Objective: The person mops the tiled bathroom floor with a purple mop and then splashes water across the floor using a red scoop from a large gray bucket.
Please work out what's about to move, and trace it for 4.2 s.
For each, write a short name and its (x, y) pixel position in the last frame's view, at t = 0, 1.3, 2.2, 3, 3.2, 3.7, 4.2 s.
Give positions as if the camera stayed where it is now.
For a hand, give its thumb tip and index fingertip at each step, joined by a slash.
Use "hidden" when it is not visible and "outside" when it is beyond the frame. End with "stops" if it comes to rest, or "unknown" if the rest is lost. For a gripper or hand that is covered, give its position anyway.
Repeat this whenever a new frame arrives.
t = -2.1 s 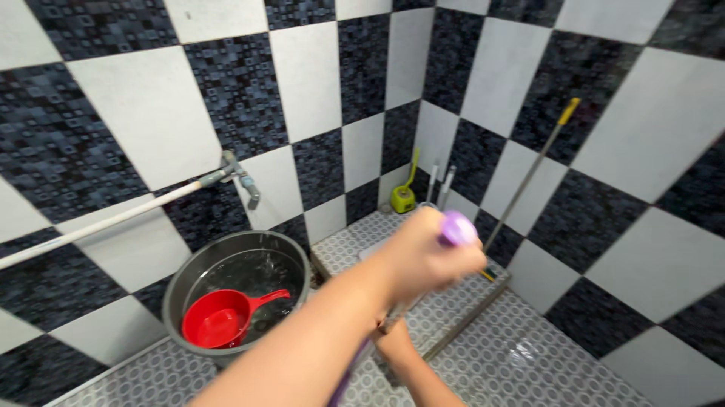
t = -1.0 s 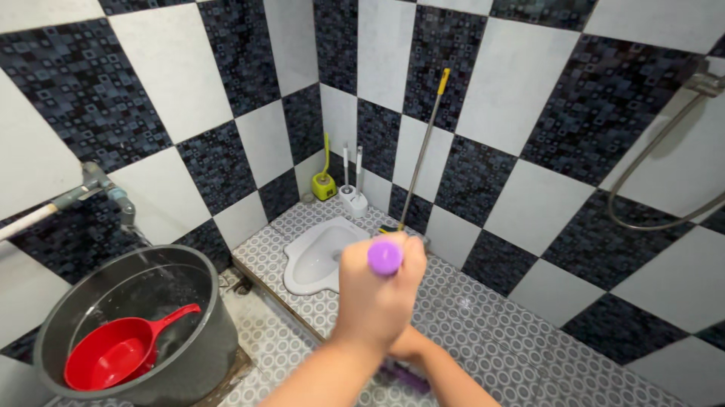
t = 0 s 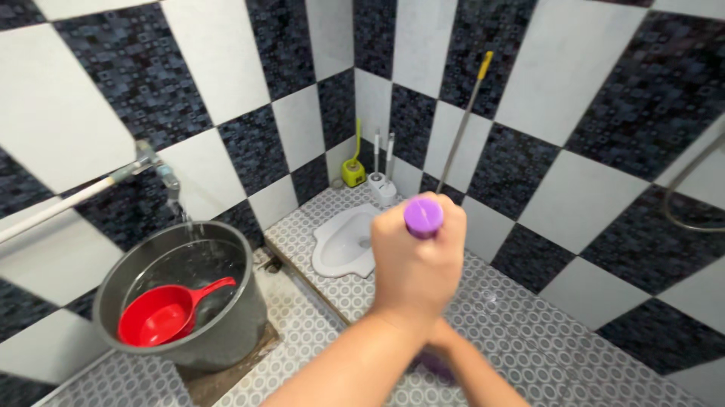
purple-handled mop: (426, 303) (416, 302) (309, 287) (229, 274) (312, 162) (225, 200) (309, 165)
left hand: (451, 201)/(445, 231) (501, 150)/(479, 182) (346, 174)/(341, 194) (269, 297)/(280, 292) (169, 180)/(191, 193) outside/(91, 24) (307, 97)/(293, 112)
right hand: (390, 328)/(387, 306) (390, 323)/(395, 341) (302, 306)/(314, 323) (239, 280)/(248, 289) (237, 270)/(251, 279) (286, 288)/(302, 295) (311, 197)/(315, 211)

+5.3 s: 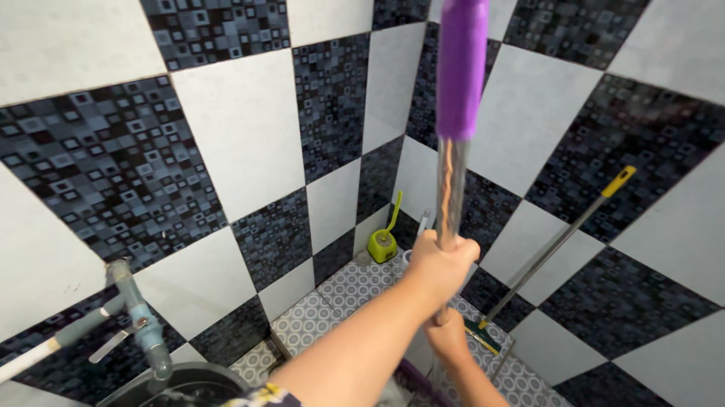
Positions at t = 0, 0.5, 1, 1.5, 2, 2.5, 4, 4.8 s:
purple-handled mop: (444, 277) (345, 277) (317, 242) (328, 245) (358, 273) (457, 305) outside outside
left hand: (471, 248)/(460, 268) (400, 96)/(392, 137) (321, 185)/(315, 209) (345, 184)/(335, 206) (375, 248)/(372, 257) (535, 240)/(515, 263) outside outside
right hand: (422, 316)/(420, 317) (325, 304)/(339, 313) (295, 245)/(307, 255) (304, 240)/(308, 227) (342, 280)/(346, 254) (417, 276)/(427, 251) outside outside

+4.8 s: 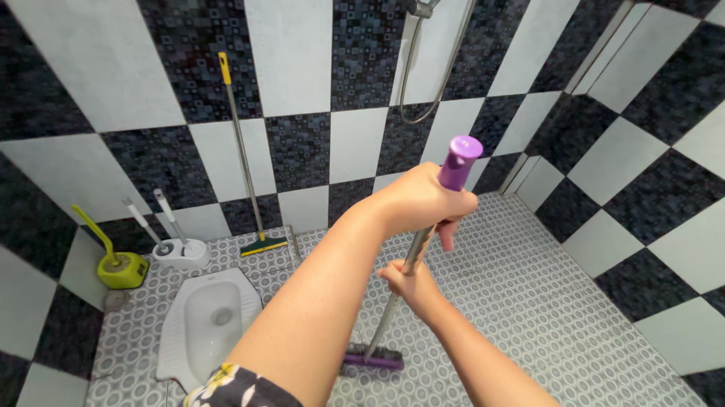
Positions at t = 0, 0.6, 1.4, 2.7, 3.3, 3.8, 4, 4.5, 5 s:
purple-handled mop: (411, 262) (517, 395) outside outside outside outside hidden hidden hidden
left hand: (468, 209)/(452, 223) (651, 355)/(635, 375) outside outside outside unknown
right hand: (381, 272)/(398, 287) (445, 371)/(477, 390) outside outside outside outside outside unknown

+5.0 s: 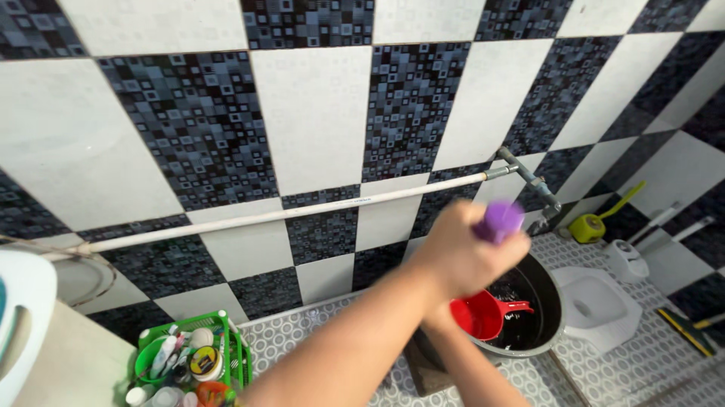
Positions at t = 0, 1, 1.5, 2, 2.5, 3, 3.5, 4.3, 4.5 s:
purple-handled mop: (459, 269) (455, 301) (432, 327) (395, 270) (396, 244) (407, 190) (337, 197) (304, 197) (294, 196)
left hand: (525, 239)/(504, 254) (589, 216)/(556, 229) (555, 338)/(534, 336) (472, 148)/(458, 177) (476, 185)/(462, 205) (458, 114)/(445, 138) (370, 75)/(363, 93) (302, 138)/(285, 137) (288, 152)/(274, 156)
right hand: (405, 277)/(407, 271) (424, 299)/(426, 291) (381, 312)/(385, 298) (364, 291)/(362, 277) (363, 256)/(361, 245) (374, 207)/(372, 199) (316, 218)/(317, 224) (346, 274)/(350, 260) (336, 297)/(340, 284)

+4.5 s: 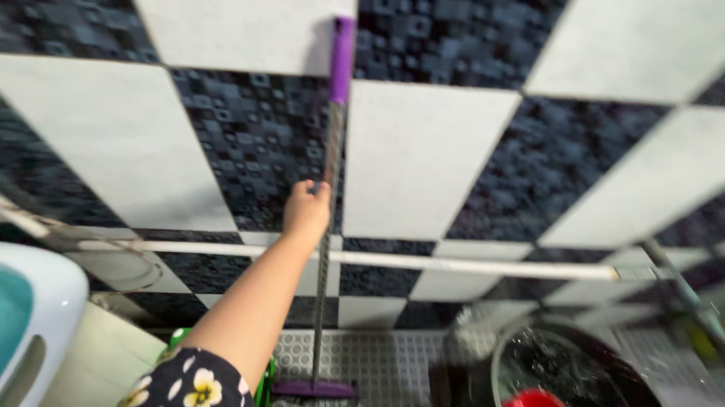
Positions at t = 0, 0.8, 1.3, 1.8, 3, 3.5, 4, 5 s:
purple-handled mop: (325, 232) (299, 253) stops
red plastic water scoop: (532, 400) (532, 400) (532, 400) (532, 400) (543, 363) outside outside outside
left hand: (325, 184)/(309, 183) (410, 297)/(406, 303) (469, 382)/(450, 356) (462, 392)/(456, 352) (434, 382)/(431, 341) (519, 403)/(512, 368) outside (554, 406)/(539, 397)
right hand: (351, 364)/(359, 345) outside outside outside/(551, 390) (530, 402)/outside outside outside outside

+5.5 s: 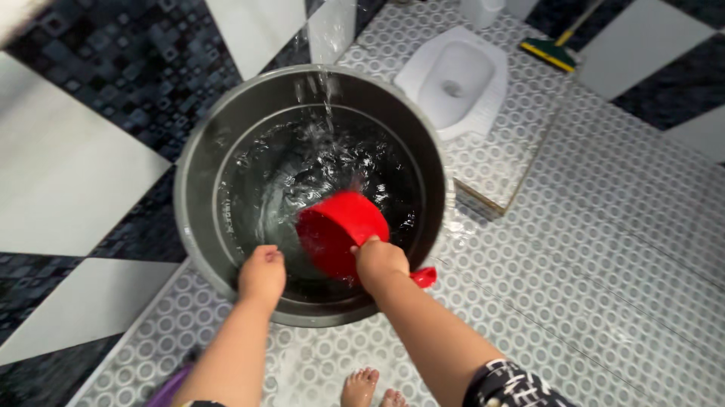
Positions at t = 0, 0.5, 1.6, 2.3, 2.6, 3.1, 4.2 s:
red plastic water scoop: (343, 234) (296, 207) (592, 214) (347, 193) (324, 227) (283, 182) outside
left hand: (278, 252)/(273, 248) (262, 221)/(246, 207) (571, 151)/(541, 156) (264, 183)/(259, 195) (265, 193)/(250, 199) (247, 183)/(224, 159) (663, 193)/(628, 201)
right hand: (356, 247)/(373, 253) (364, 218)/(359, 255) (636, 261)/(617, 286) (370, 226)/(376, 216) (343, 222)/(361, 237) (375, 187)/(363, 211) outside

